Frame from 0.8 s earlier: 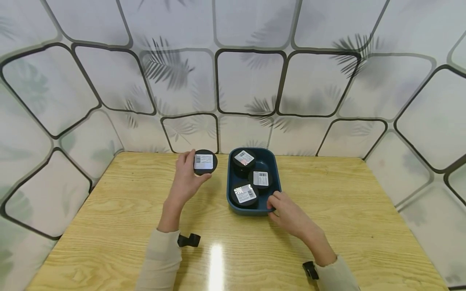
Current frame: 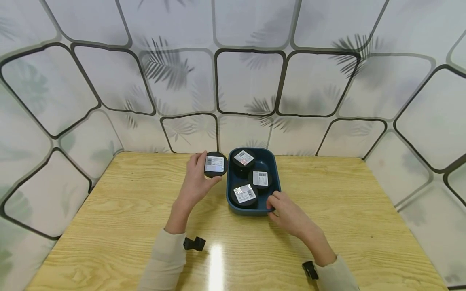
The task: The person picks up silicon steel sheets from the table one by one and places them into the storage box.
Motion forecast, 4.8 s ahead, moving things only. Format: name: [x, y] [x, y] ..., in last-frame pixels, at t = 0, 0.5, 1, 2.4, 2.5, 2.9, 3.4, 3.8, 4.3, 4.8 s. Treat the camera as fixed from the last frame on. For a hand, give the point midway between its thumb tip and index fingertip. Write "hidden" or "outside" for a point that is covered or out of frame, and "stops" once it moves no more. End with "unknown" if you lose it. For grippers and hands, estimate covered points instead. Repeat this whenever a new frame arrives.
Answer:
round black silicon steel sheet with white label: [216, 164] [219, 166] [226, 168] [259, 170] [260, 171] [261, 173] stops
left hand: [213, 164] [217, 166] [224, 167] [257, 168] [258, 169] [262, 171] stops

